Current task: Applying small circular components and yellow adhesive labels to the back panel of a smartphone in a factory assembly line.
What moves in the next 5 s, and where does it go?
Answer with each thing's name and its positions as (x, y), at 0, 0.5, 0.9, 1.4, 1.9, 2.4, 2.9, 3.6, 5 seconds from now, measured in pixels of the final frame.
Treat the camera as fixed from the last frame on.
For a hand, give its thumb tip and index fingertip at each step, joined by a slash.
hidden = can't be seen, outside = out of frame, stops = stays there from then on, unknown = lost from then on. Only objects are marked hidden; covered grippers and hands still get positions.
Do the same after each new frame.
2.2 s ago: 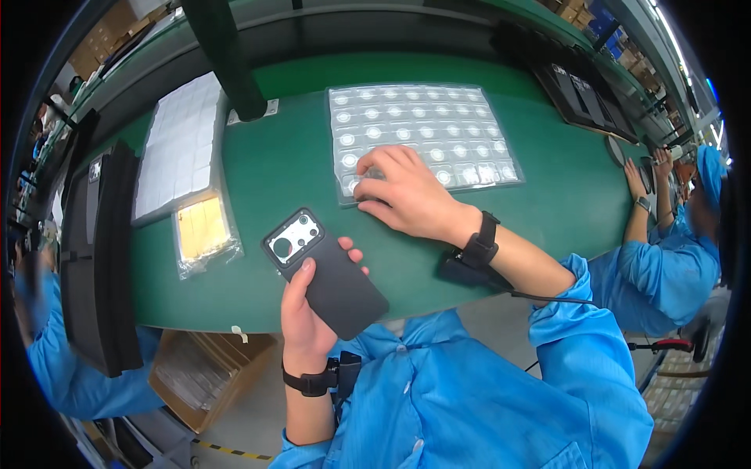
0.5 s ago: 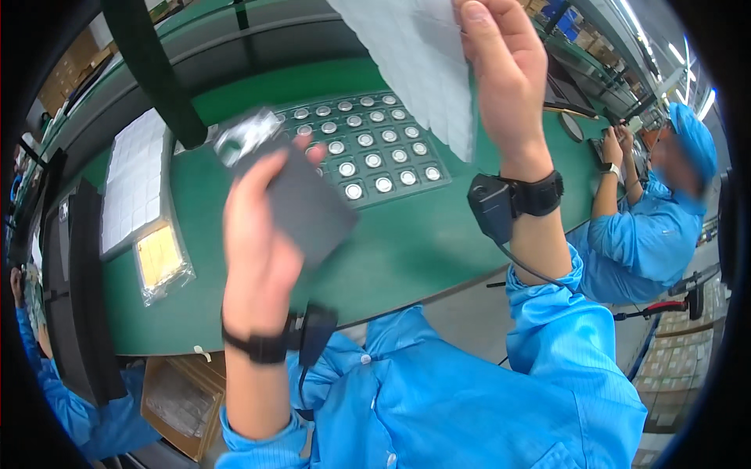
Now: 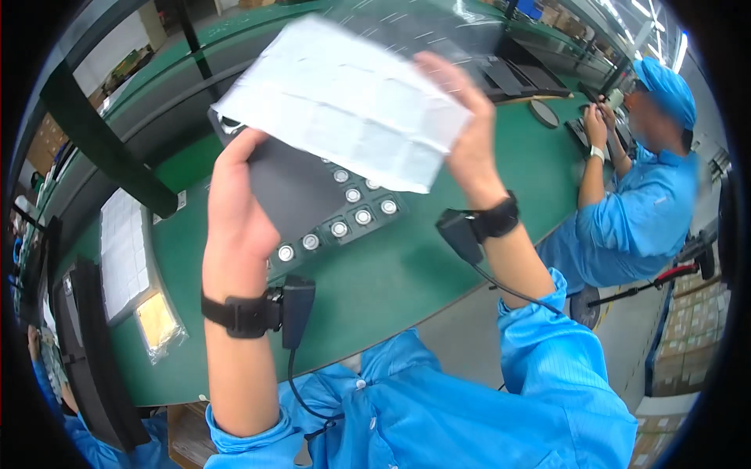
smartphone back panel: (287, 182) (207, 299) (160, 352) (134, 386) (126, 376) (133, 367) (130, 359) (122, 345) (138, 357)
white liner sheet: (343, 106) (337, 72) (188, 320) (174, 339) (137, 251) (140, 231) (137, 245) (134, 249) (136, 280)
clear plastic tray lid: (405, 47) (260, 245) (211, 322) (161, 333) (146, 261) (147, 250) (146, 254) (141, 251) (145, 270)
left hand: (257, 130)/(292, 120) (145, 267)/(203, 243) (194, 425)/(190, 402) (119, 371)/(121, 354) (111, 373)/(113, 351) (118, 362)/(120, 344) (114, 354)/(114, 334) (108, 336)/(114, 320) (117, 355)/(121, 333)
right hand: (416, 99)/(420, 61) (329, 121)/(307, 137) (187, 295)/(181, 251) (149, 311)/(141, 279) (123, 222)/(130, 209) (137, 205)/(143, 194) (146, 216)/(134, 187) (139, 219)/(133, 188) (95, 266)/(99, 254)

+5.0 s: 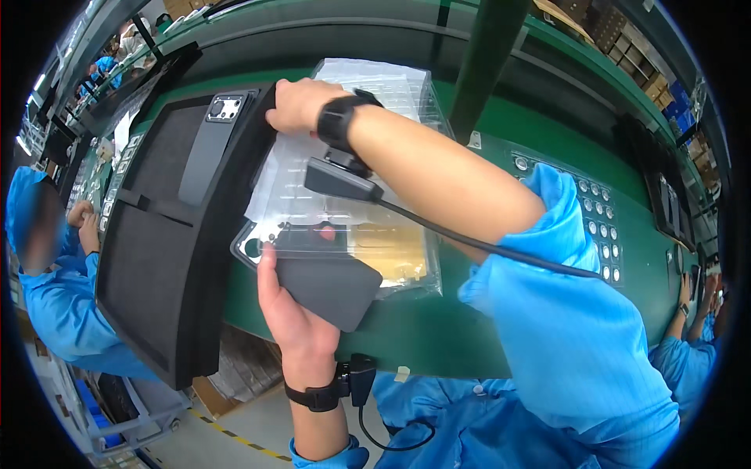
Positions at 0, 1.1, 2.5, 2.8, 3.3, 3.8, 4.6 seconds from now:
smartphone back panel: (310, 273) (297, 253) (317, 205) (315, 210) (318, 212) (311, 209) (352, 420)
white liner sheet: (315, 164) (339, 134) stops
clear plastic tray lid: (352, 164) (326, 114) (352, 138) (341, 142) (347, 141) (350, 138) (362, 132)
left hand: (266, 250)/(296, 225) (267, 231)/(291, 210) (276, 173)/(324, 155) (273, 187)/(307, 163) (280, 188)/(316, 165) (278, 183)/(311, 162) (306, 401)/(333, 353)
right hand: (283, 112)/(289, 104) (349, 177)/(343, 171) (360, 80)/(368, 71) (377, 84)/(393, 78) (356, 69)/(363, 47) (360, 78)/(372, 65) (383, 142)/(386, 114)

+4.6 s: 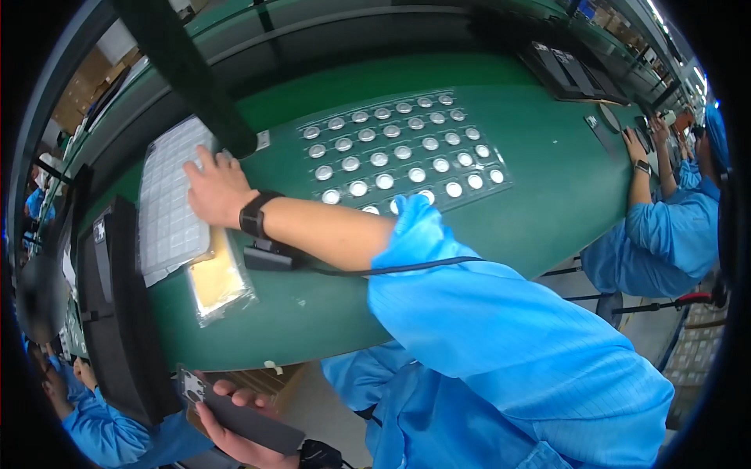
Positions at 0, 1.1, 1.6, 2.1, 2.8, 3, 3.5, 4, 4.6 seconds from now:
smartphone back panel: (241, 416) (369, 272) (374, 274) (386, 267) (404, 276) (404, 275) (412, 284) (419, 285) (354, 278)
small circular component: (402, 152) (392, 157) (377, 214) (365, 234) (368, 235) (373, 243) (374, 247) (364, 242) (351, 235)
left hand: (201, 406)/(200, 369) (365, 259)/(366, 232) (368, 250)/(363, 227) (374, 232)/(357, 212) (398, 252)/(375, 217) (398, 251)/(378, 216) (401, 258)/(377, 224) (377, 251)/(388, 221) (365, 269)/(301, 245)
right hand: (196, 194)/(192, 171) (406, 158)/(395, 152) (396, 203)/(367, 205) (391, 235)/(369, 230) (396, 226)/(393, 218) (401, 229)/(398, 225) (397, 233)/(397, 219) (400, 237)/(388, 218) (374, 217)/(357, 229)

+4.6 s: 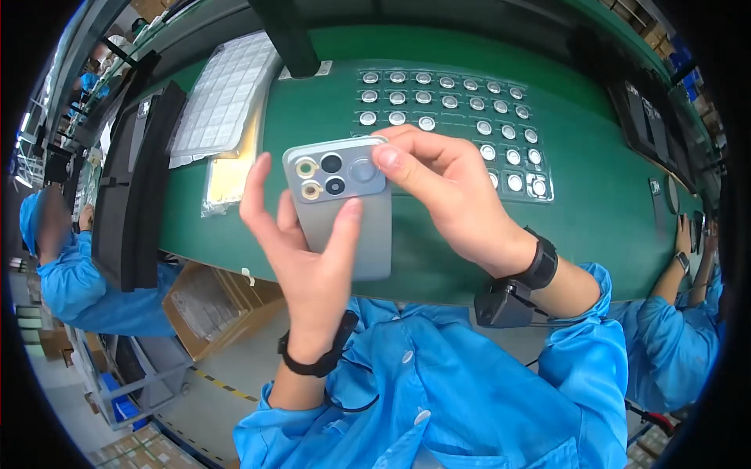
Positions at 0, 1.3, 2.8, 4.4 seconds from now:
smartphone back panel: (341, 209) (213, 283) (246, 303) (220, 219)
small circular component: (363, 171) (190, 257) (236, 266) (212, 157)
sheet of yellow labels: hidden (222, 179) (264, 261) (229, 159)
left hand: (358, 206)/(308, 160) (189, 270)/(205, 252) (225, 276)/(247, 255) (208, 189)/(221, 165)
right hand: (380, 152)/(364, 163) (246, 198)/(232, 185) (311, 322)/(303, 316) (281, 105)/(276, 113)

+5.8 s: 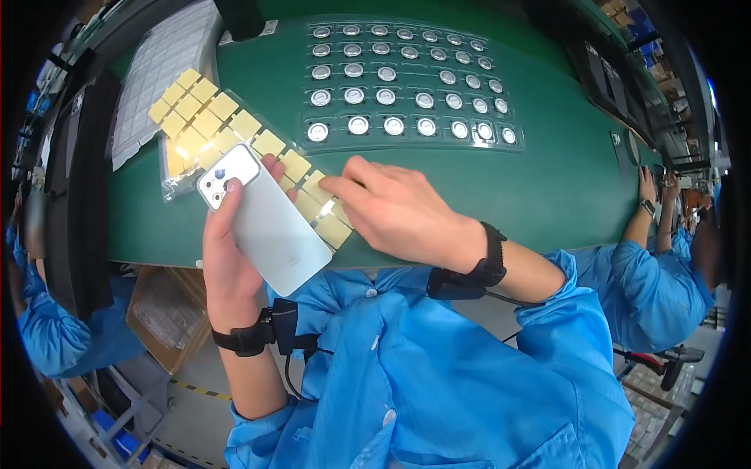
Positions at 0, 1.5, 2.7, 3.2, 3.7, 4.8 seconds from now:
smartphone back panel: (265, 220) (292, 241) (304, 238) (302, 238) (308, 236) (301, 227)
small circular component: (241, 165) (276, 186) (293, 181) (286, 180) (284, 174) (292, 180)
sheet of yellow labels: (252, 152) (266, 148) (263, 145) (263, 147) (268, 151) (252, 137)
yellow adhesive label: hidden (351, 210) (348, 211) (352, 209) (357, 207) (377, 154)
left hand: (238, 177)/(257, 157) (262, 196)/(294, 170) (279, 194)/(303, 164) (270, 195)/(304, 166) (265, 194)/(302, 161) (271, 192)/(305, 165)
right hand: (362, 204)/(344, 188) (366, 196)/(364, 190) (367, 206)/(354, 189) (361, 199)/(337, 183) (376, 205)/(368, 186) (393, 152)/(390, 132)

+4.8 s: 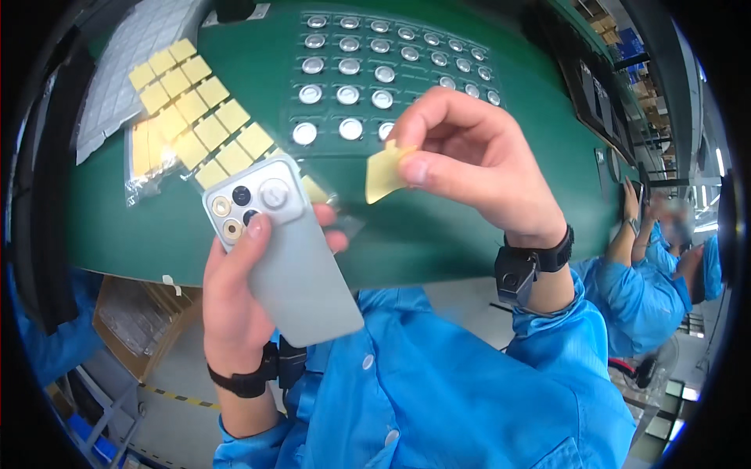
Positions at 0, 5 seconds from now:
smartphone back panel: (285, 250) (378, 176)
left hand: (250, 208)/(290, 174) (358, 154)/(338, 110)

